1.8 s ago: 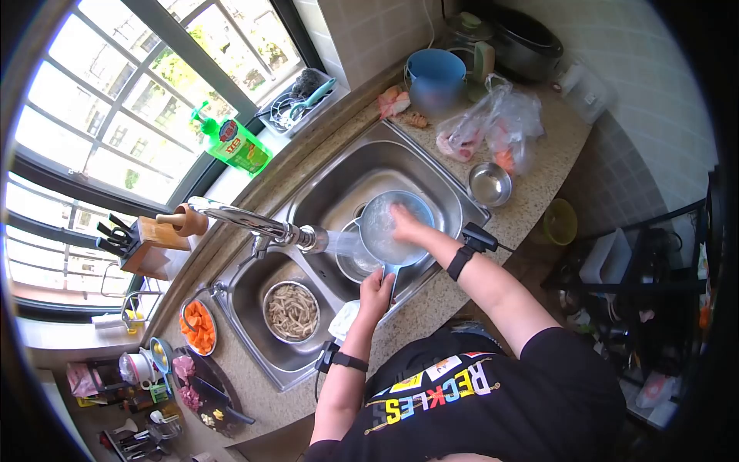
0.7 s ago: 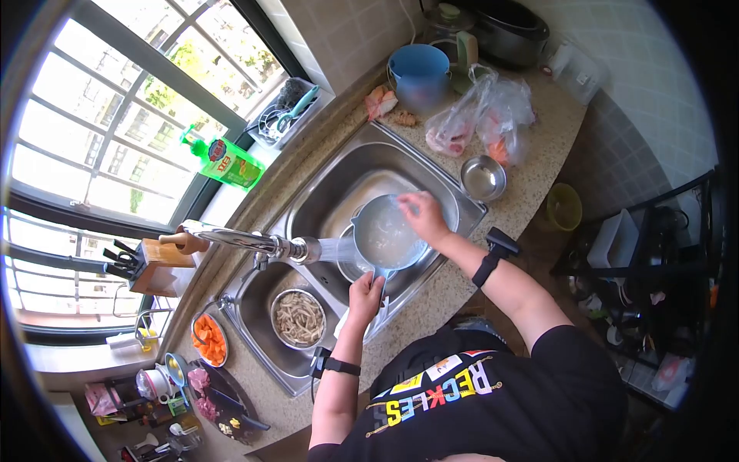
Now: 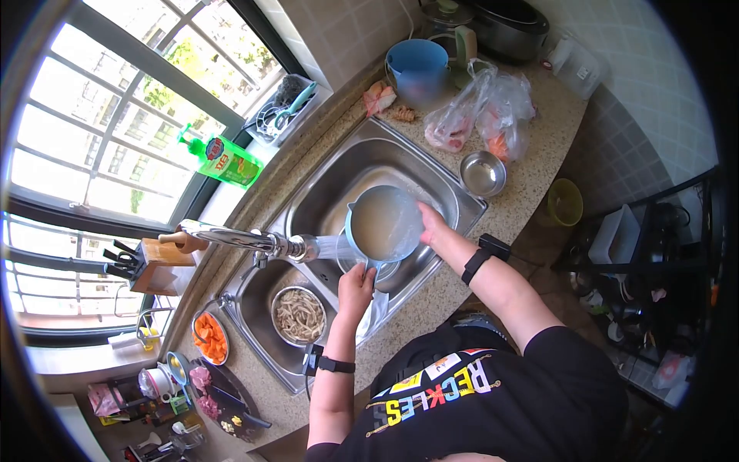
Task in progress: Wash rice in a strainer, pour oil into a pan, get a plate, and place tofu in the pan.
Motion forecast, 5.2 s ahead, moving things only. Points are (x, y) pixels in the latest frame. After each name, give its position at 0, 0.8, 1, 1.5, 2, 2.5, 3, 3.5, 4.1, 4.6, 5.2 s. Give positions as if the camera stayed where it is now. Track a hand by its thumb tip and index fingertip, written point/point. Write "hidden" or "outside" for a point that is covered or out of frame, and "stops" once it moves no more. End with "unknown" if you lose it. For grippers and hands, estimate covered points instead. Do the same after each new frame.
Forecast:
light blue handled rice strainer: (385, 225) (385, 224) (385, 226) (379, 236) (340, 252) (346, 254) (346, 248) (350, 248) (346, 248) (339, 245) (334, 250)
left hand: (373, 266)/(366, 278) (372, 266)/(362, 273) (371, 267)/(361, 275) (371, 278)/(368, 287) (348, 289)/(349, 301) (351, 291)/(354, 300) (351, 288)/(354, 295) (352, 288)/(356, 295) (350, 287)/(352, 296) (342, 285)/(346, 294) (338, 291)/(342, 297)
right hand: (413, 196)/(401, 199) (416, 202)/(403, 201) (416, 204)/(404, 202) (413, 206)/(404, 208) (348, 237)/(352, 220) (356, 260)/(352, 258) (336, 247)/(332, 235) (363, 260)/(358, 260) (345, 251)/(334, 243) (350, 234)/(337, 229) (351, 213)/(351, 206)

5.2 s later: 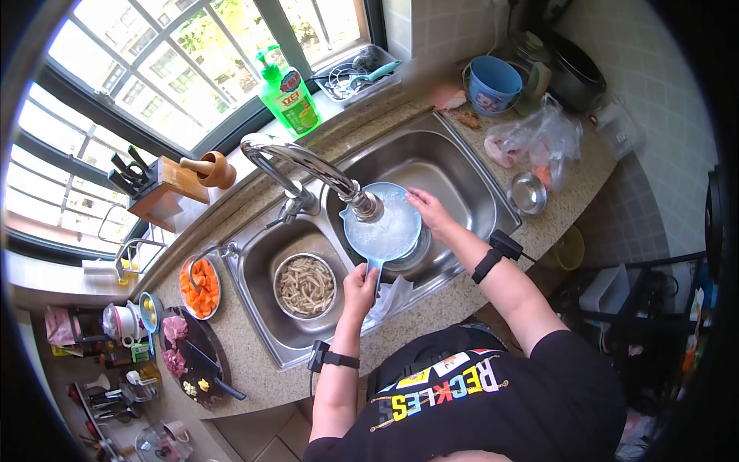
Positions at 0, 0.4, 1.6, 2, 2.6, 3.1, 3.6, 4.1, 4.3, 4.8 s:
light blue handled rice strainer: (382, 223) (412, 228) (442, 210) (440, 211) (439, 213) (439, 213) (428, 217) (390, 228) stops
left hand: (375, 266)/(376, 274) (400, 266)/(400, 274) (431, 248)/(432, 250) (428, 249)/(429, 250) (427, 249)/(427, 251) (427, 249)/(424, 251) (418, 254)/(415, 258) (389, 269)/(389, 272) stops
right hand: (411, 191)/(408, 185) (442, 203)/(431, 205) (475, 189)/(456, 188) (471, 193)/(456, 190) (470, 201)/(456, 197) (469, 204)/(455, 198) (458, 208)/(446, 204) (427, 200)/(422, 189) (394, 216)/(396, 201) (399, 231)/(392, 223)

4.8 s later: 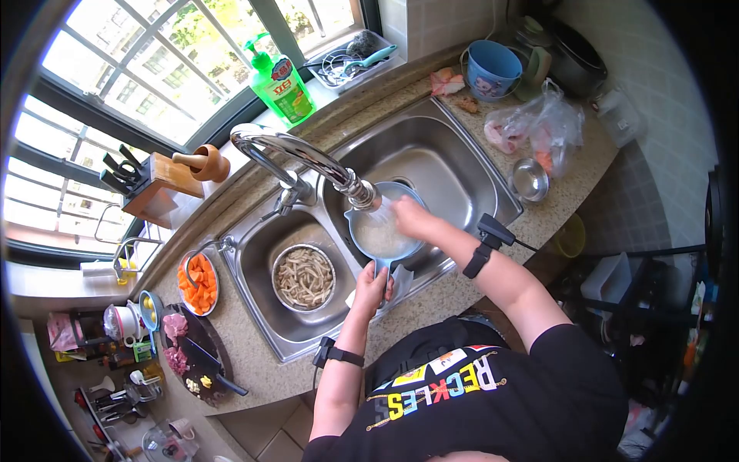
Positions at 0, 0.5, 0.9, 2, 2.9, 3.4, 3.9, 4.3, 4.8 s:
light blue handled rice strainer: (387, 222) (389, 216) (397, 218) (398, 210) (405, 211) (395, 203) (421, 215) (436, 208) (435, 207)
left hand: (388, 264)/(388, 268) (388, 257)/(389, 262) (392, 261)/(393, 266) (396, 253)/(395, 257) (399, 255)/(400, 259) (391, 246)/(391, 251) (410, 257)/(409, 261) (424, 250)/(422, 255) (424, 246)/(423, 249)
right hand: (398, 220)/(391, 212) (386, 209)/(383, 189) (409, 233)/(404, 226) (396, 219)/(393, 204) (403, 232)/(399, 232) (442, 176)/(436, 165) (457, 181)/(446, 182) (467, 183)/(456, 183) (463, 187)/(451, 185)

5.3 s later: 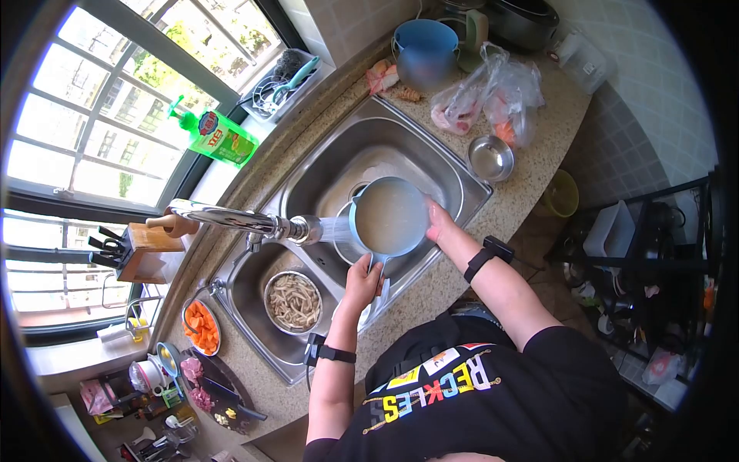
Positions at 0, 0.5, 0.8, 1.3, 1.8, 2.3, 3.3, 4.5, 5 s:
light blue handled rice strainer: (389, 218) (391, 217) (390, 218) (382, 224) (343, 237) (349, 243) (350, 233) hidden (393, 217)
left hand: (381, 260)/(382, 263) (382, 259)/(381, 263) (381, 260)/(378, 265) (376, 267)/(376, 270) (353, 279)/(355, 283) (357, 285)/(359, 287) (357, 276)/(359, 279) unknown
right hand: (417, 190)/(404, 190) (419, 192)/(405, 191) (417, 196)/(404, 196) (412, 202)/(401, 202) (356, 217)/(353, 204) (350, 252)/(340, 254) (344, 222)/(329, 208) (369, 239)/(351, 241) (398, 224)/(398, 210)

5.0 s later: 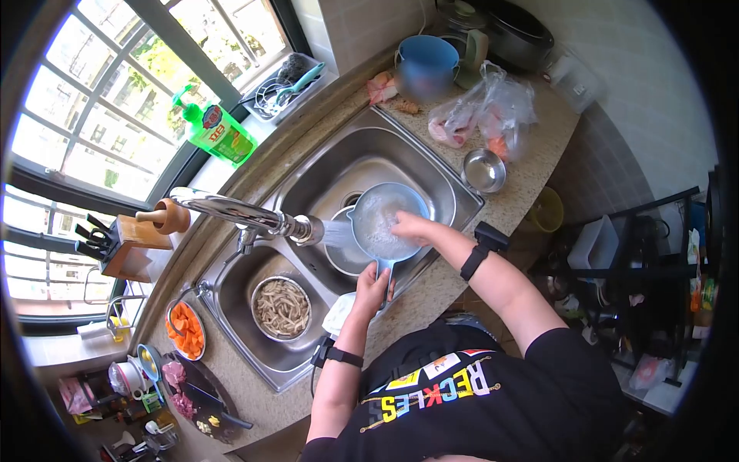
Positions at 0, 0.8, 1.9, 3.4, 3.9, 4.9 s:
light blue handled rice strainer: (390, 223) (402, 214) (390, 221) (392, 225) (390, 224) (388, 231)
right hand: (393, 230)/(393, 217) (392, 209)/(376, 199) (389, 240)/(371, 234) (391, 242)/(380, 244) (380, 237)/(370, 211) (413, 199)/(401, 202)

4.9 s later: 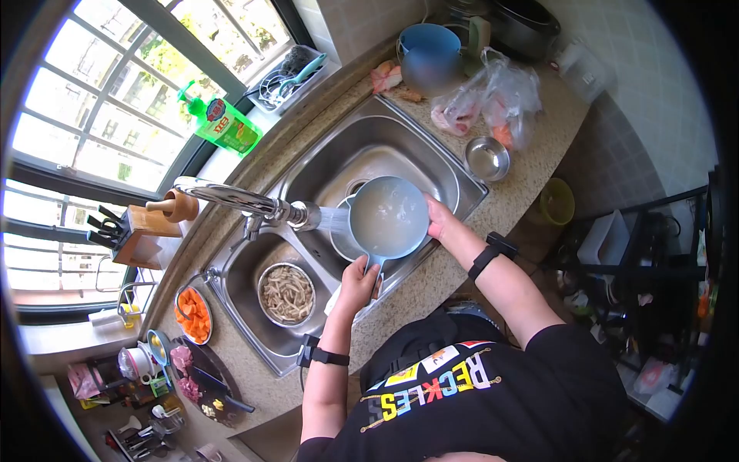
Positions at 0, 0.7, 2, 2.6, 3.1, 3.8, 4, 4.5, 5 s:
light blue handled rice strainer: (388, 218) (376, 222) (376, 224) (330, 229) (343, 234) (345, 227) (344, 229) (349, 227) (343, 226)
left hand: (378, 262)/(380, 266) (364, 263)/(362, 269) (365, 265)/(360, 271) (340, 271)/(344, 275) (353, 277)/(355, 282) (353, 268)/(356, 272) (351, 272)/(354, 277) (354, 270)/(355, 273) (350, 266)/(352, 271)
right hand: (414, 187)/(401, 189) (402, 193)/(388, 197) (402, 202)/(390, 202) (371, 179)/(362, 181) (335, 223)/(329, 217) (345, 238)/(342, 227) (338, 221)/(331, 207) (362, 247)/(356, 248) (349, 212)/(343, 196)

